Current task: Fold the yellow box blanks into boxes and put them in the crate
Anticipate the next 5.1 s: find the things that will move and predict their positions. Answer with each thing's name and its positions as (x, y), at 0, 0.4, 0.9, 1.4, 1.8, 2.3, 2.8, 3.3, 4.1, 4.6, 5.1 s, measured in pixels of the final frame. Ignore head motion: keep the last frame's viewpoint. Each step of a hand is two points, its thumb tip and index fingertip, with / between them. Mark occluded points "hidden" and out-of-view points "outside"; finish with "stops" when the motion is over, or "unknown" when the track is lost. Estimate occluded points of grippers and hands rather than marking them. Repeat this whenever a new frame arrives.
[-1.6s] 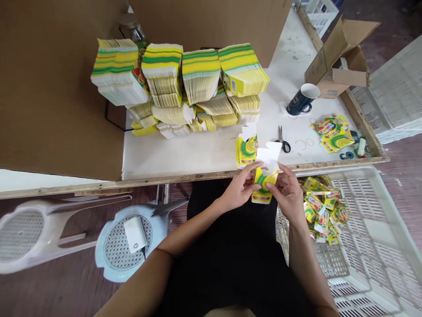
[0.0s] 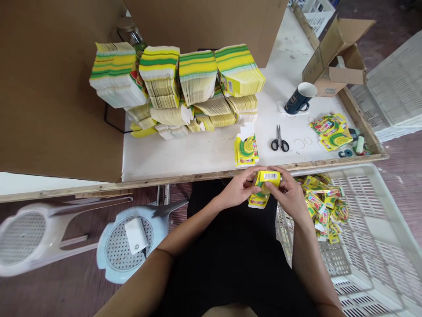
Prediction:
yellow box blank: (264, 187) (262, 185) (275, 188) hidden hidden hidden hidden hidden hidden hidden hidden
yellow box blank: (247, 147) (247, 147) (247, 147) (248, 147) (278, 163) (266, 175) (261, 172) (268, 173) (271, 185) (269, 186) (268, 187)
left hand: (266, 190)/(269, 170) (265, 189)/(268, 170) (273, 188)/(277, 167) (245, 167)/(255, 162) (266, 194)/(282, 190) (263, 181)/(275, 172) (261, 172)/(264, 168) (267, 179)/(260, 157) (271, 193)/(267, 164) (267, 190)/(273, 172) (267, 190)/(272, 171)
right hand: (265, 183)/(268, 171) (264, 181)/(266, 168) (292, 178)/(290, 172) (290, 172)/(281, 171) (284, 173)/(286, 172) (270, 179)/(273, 175) (266, 179)/(266, 176) (271, 177)/(280, 166) (280, 178)/(281, 169) (270, 184)/(273, 174) (270, 184)/(274, 173)

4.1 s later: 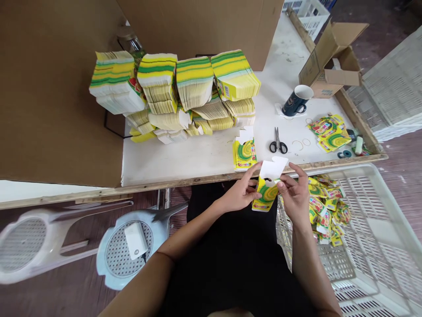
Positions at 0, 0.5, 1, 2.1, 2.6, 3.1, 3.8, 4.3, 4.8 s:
yellow box blank: (245, 151) (245, 151) (245, 151) (245, 150) (279, 158) (263, 174) (260, 171) (256, 173) (263, 178)
left hand: (268, 196)/(264, 167) (264, 193)/(270, 175) (264, 193)/(269, 174) (248, 168)/(253, 162) (271, 198)/(279, 181) (261, 186)/(273, 173) (261, 176)/(262, 168) (256, 170)/(252, 167) (262, 183)/(258, 162)
right hand: (277, 181)/(278, 171) (268, 187)/(270, 177) (268, 187)/(271, 176) (310, 176)/(309, 174) (281, 174)/(284, 171) (269, 178)/(271, 176) (263, 179)/(265, 179) (261, 178)/(264, 182) (267, 180)/(274, 162)

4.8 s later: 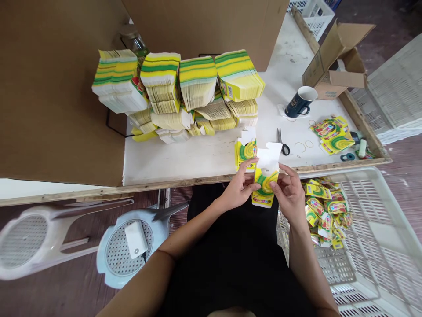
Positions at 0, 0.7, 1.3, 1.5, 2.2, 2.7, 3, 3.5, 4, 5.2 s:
yellow box blank: (266, 180) (269, 188) (266, 190) (266, 189) (264, 186) (265, 189) (266, 192) (261, 195) hidden hidden
yellow box blank: (246, 151) (246, 151) (246, 151) (246, 151) (246, 151) (246, 151) (246, 151) (246, 151) (247, 151) (263, 175)
left hand: (265, 186)/(260, 164) (270, 196)/(266, 166) (265, 192)/(270, 174) (264, 191)/(271, 173) (265, 188)/(268, 171) (270, 189)/(273, 173) (271, 192)/(272, 174) (271, 182)/(273, 176) (251, 170)/(256, 165) (261, 178)/(266, 174)
right hand: (270, 183)/(277, 165) (278, 180)/(281, 167) (269, 185)/(271, 177) (269, 184)/(272, 176) (267, 183)/(270, 171) (272, 183)/(271, 175) (273, 184)/(273, 175) (268, 181)/(270, 178) unknown

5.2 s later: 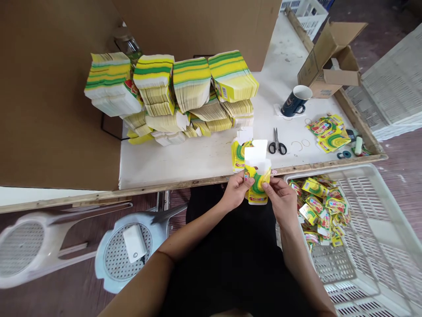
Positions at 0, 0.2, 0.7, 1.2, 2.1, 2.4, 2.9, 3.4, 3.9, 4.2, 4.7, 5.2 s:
yellow box blank: (258, 176) (261, 176) (261, 184) (263, 189) (264, 196) (268, 196) hidden hidden hidden hidden hidden hidden
yellow box blank: (241, 151) (241, 151) (241, 151) (241, 151) (241, 151) (241, 151) (244, 152) (254, 161) (249, 174) (250, 173) (251, 174) (255, 181)
left hand: (257, 179)/(262, 174) (259, 177)/(252, 161) (262, 188)/(258, 175) (264, 192)/(263, 170) (267, 194)/(266, 174) (272, 195)/(271, 175) (249, 172)/(252, 162) (252, 179)/(260, 176) (246, 176)/(259, 172) (246, 181)/(259, 176) (249, 173)/(251, 171) (253, 187)/(252, 161)
right hand: (263, 183)/(263, 181) (264, 180)/(266, 183) (267, 184)/(268, 172) (273, 180)/(271, 172) (272, 183)/(271, 176) (275, 183)/(273, 178) (310, 181)/(311, 180) (272, 174)/(262, 178) (259, 180)/(262, 178) (258, 181)/(260, 178) (257, 181)/(258, 183) (263, 183)/(268, 167)

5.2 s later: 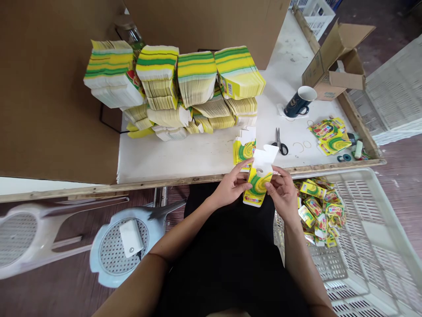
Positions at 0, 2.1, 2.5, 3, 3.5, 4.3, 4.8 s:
yellow box blank: (244, 150) (246, 152) (268, 165) (256, 177) (257, 176) (258, 192) (258, 189)
left hand: (256, 186)/(254, 159) (251, 173)/(256, 160) (260, 194)/(270, 190) (252, 185)/(264, 172) (257, 178)/(249, 162) (258, 196)/(257, 172) (260, 190)/(264, 175)
right hand: (265, 183)/(270, 167) (311, 179)/(318, 177) (273, 174)/(271, 175) (261, 182)/(263, 178) (260, 179)/(261, 181) (265, 183)/(261, 185) (264, 186)/(266, 173)

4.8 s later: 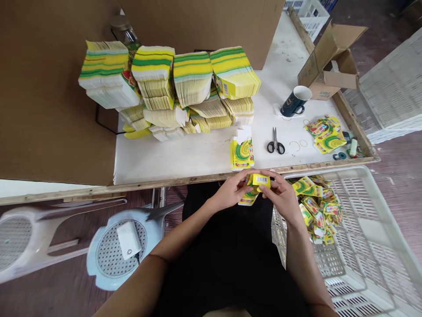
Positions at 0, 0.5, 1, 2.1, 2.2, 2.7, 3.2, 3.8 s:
yellow box blank: (242, 151) (242, 151) (242, 151) (266, 166) (258, 170) (251, 175) (256, 177) (258, 194)
left hand: (257, 189)/(260, 174) (258, 188)/(259, 170) (262, 189)/(261, 172) (254, 187)/(255, 167) (249, 178)/(252, 158) (251, 178)/(257, 174) (253, 182)/(251, 162) (257, 194)/(258, 171)
right hand: (261, 185)/(263, 171) (256, 184)/(259, 173) (263, 181)/(263, 171) (273, 175)/(275, 171) (267, 177)/(269, 173) (259, 180)/(260, 176) (258, 184)/(266, 165) (271, 179)/(267, 179)

